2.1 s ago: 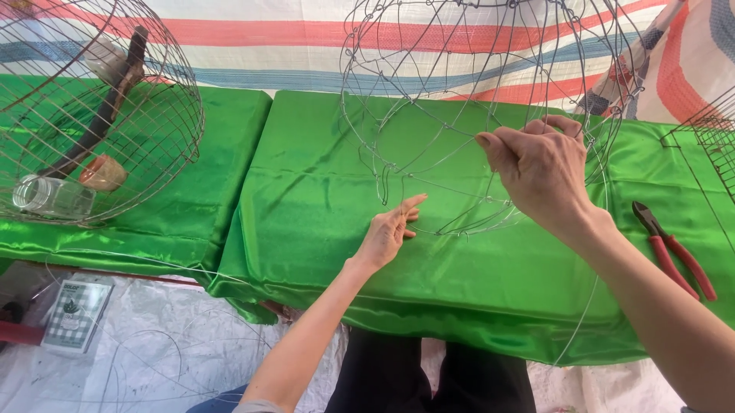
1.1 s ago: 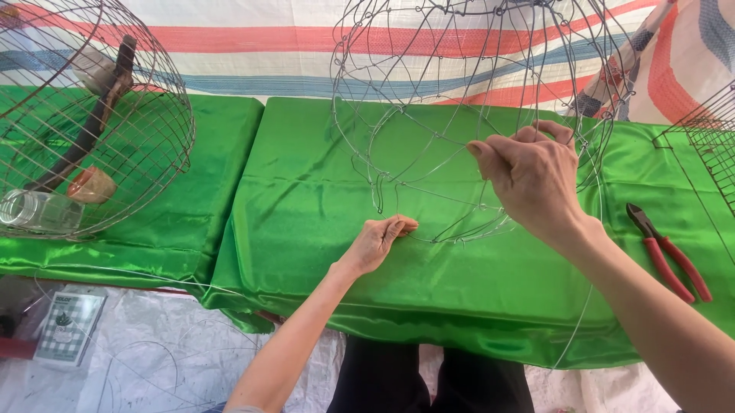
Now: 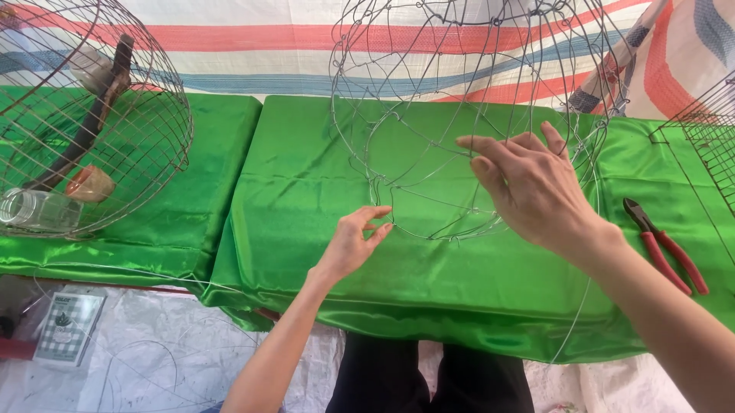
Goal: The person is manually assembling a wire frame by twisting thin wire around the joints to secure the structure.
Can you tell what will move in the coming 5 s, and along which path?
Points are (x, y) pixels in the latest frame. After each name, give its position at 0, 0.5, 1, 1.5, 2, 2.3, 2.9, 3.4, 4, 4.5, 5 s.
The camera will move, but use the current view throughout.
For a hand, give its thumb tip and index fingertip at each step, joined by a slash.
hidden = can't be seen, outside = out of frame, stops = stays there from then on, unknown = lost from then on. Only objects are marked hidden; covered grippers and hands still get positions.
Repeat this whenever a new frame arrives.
left hand: (390, 230)/(392, 212) (396, 231)/(399, 221) (394, 230)/(397, 224) (390, 232)/(389, 221) (392, 208)/(389, 198) (400, 200)/(388, 190) (455, 173)/(439, 157) (438, 149)/(412, 102) (420, 140)/(401, 107) (415, 136)/(402, 108) (423, 144)/(408, 100)
right hand: (476, 159)/(463, 150) (475, 170)/(475, 140) (494, 184)/(488, 152) (528, 188)/(532, 174) (478, 196)/(485, 174) (464, 207)/(476, 185) (467, 165)/(483, 132) (475, 172)/(470, 166) (477, 171)/(468, 169) (477, 171)/(468, 169) (471, 167)/(472, 172)

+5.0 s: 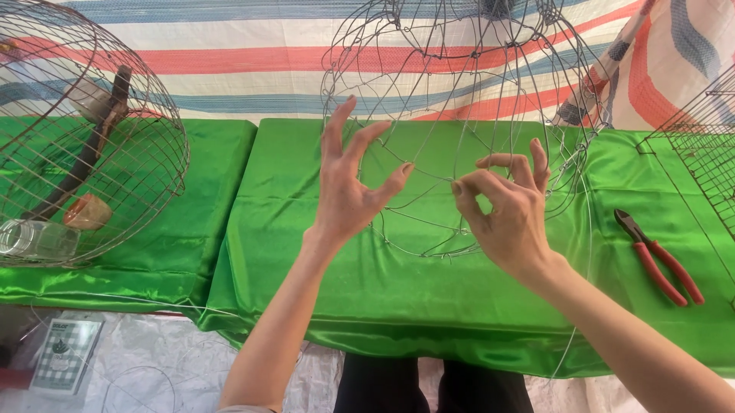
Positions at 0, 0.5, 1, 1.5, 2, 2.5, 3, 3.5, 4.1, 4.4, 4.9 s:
left hand: (408, 166)/(391, 125) (415, 167)/(398, 107) (385, 158)/(366, 111) (354, 191)/(356, 180) (375, 209)/(369, 201) (379, 204)/(373, 193) (373, 208)/(375, 192) (370, 208)/(375, 194) stops
right hand: (457, 186)/(459, 191) (450, 186)/(463, 194) (447, 182)/(463, 199) (449, 182)/(459, 194) (452, 225)/(464, 177) (462, 251)/(446, 229) (458, 261)/(453, 248) (472, 200)/(475, 166) (459, 213)/(459, 178) (460, 215)/(459, 176) (470, 222)/(468, 187)

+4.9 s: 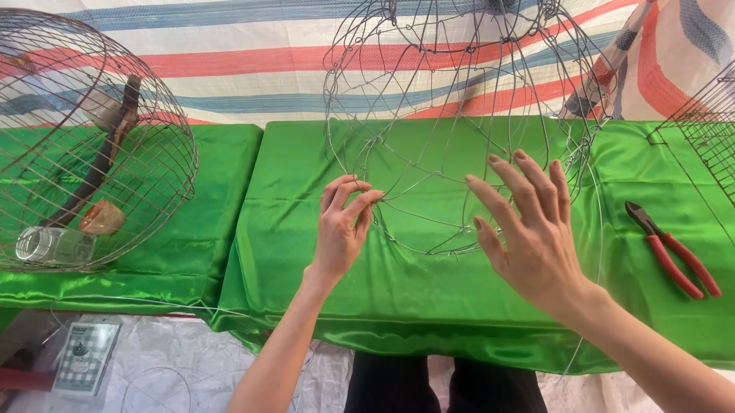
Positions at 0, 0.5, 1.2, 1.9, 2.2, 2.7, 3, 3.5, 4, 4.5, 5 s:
round silver wire frame: (462, 122) (462, 121) (459, 117) (463, 116) (464, 117) (463, 121) (469, 117) (471, 116) (464, 114) (476, 99) (455, 116)
left hand: (374, 202)/(380, 193) (374, 202)/(380, 193) (410, 183)/(378, 154) (395, 171)/(388, 151) (392, 170)/(392, 152) (375, 198)/(329, 154) (395, 196)/(343, 145) (392, 177)/(335, 138) (384, 174)/(357, 125) (379, 157)/(345, 106) (354, 153)/(331, 105)
right hand: (476, 217)/(473, 182) (481, 214)/(477, 194) (500, 158)/(517, 110) (494, 164)/(493, 131) (498, 164)/(497, 130) (637, 129)/(643, 104) (604, 126)/(617, 97) (659, 100)/(650, 84) (613, 91)/(607, 78) (639, 91)/(648, 65) (575, 141)/(594, 115)

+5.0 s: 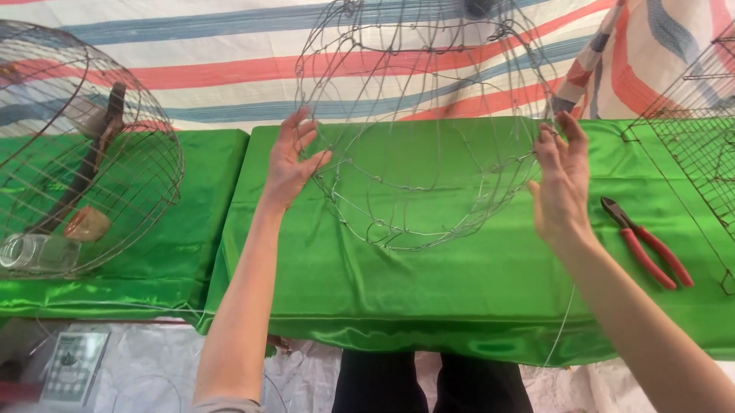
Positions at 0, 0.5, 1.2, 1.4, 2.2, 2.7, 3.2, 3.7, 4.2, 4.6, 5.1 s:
left hand: (332, 155)/(309, 108) (383, 223)/(372, 203) (385, 216)/(389, 205) (382, 217)/(391, 204) (380, 221)/(388, 212) (382, 222)/(390, 221) (377, 215)/(386, 208) (369, 201)/(385, 204) stops
right hand: (540, 139)/(557, 113) (494, 249)/(486, 206) (463, 232)/(468, 208) (466, 230)/(470, 209) (465, 227)/(470, 210) (465, 230)/(471, 209) (421, 247)/(414, 206) (411, 233)/(403, 219) (412, 235)/(410, 208) (440, 180)/(435, 155) (436, 185)/(444, 171)

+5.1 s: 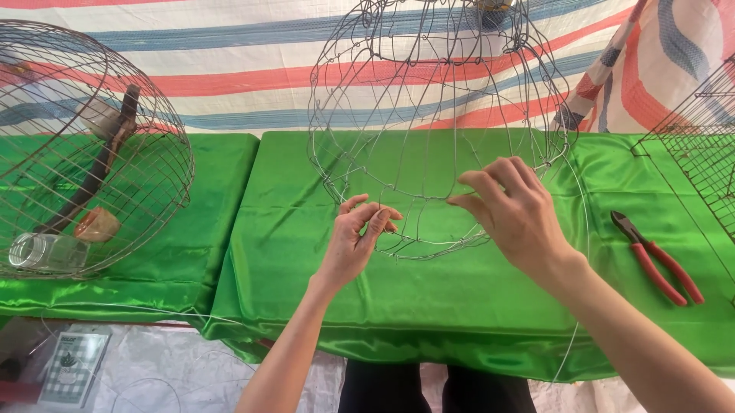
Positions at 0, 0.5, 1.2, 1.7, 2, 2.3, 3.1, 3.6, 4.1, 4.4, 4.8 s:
left hand: (387, 212)/(399, 218) (387, 212)/(396, 228) (384, 210)/(393, 229) (385, 209)/(394, 229) (385, 212)/(397, 225) (380, 213)/(387, 205) (373, 216)/(369, 193) (341, 220)/(304, 198) (368, 223)/(333, 200) (367, 237)/(332, 199) (353, 242)/(339, 225)
right hand: (454, 197)/(463, 182) (454, 194)/(472, 193) (455, 194)/(467, 193) (449, 195)/(458, 189) (444, 196)/(454, 185) (500, 191)/(503, 183) (530, 220)/(542, 212) (597, 192)/(598, 173) (559, 165)/(550, 145) (544, 168)/(537, 148) (544, 198)/(555, 181)

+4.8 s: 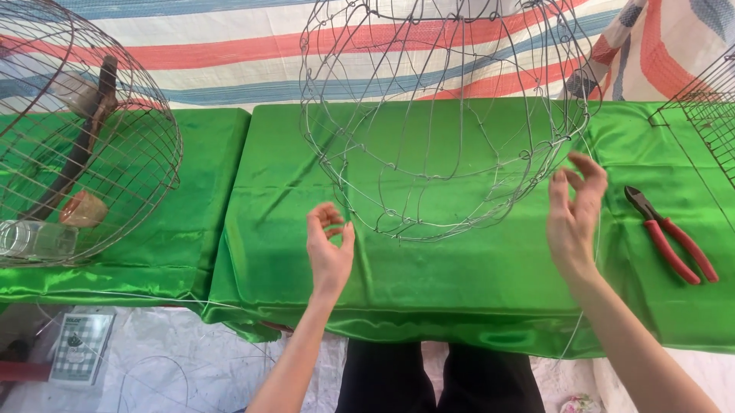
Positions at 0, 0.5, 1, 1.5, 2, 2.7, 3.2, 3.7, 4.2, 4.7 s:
round silver wire frame: (447, 100) (444, 100) (446, 102) (445, 93) (445, 92) (448, 90) (446, 88) (447, 84) stops
left hand: (350, 223)/(335, 206) (391, 241)/(388, 228) (399, 245)/(396, 232) (400, 232)/(397, 234) (401, 230)/(398, 235) (401, 230)/(399, 235) (400, 229)/(399, 234) (402, 225)/(401, 233) (394, 215)/(397, 225) (396, 219)/(396, 228)
right hand: (556, 175)/(569, 156) (431, 261)/(431, 232) (406, 240)/(411, 242) (411, 237)/(417, 240) (413, 236)/(419, 240) (414, 238)/(418, 240) (417, 237)/(419, 240) (418, 233)/(419, 237) (451, 211)/(444, 202) (444, 209)/(430, 204)

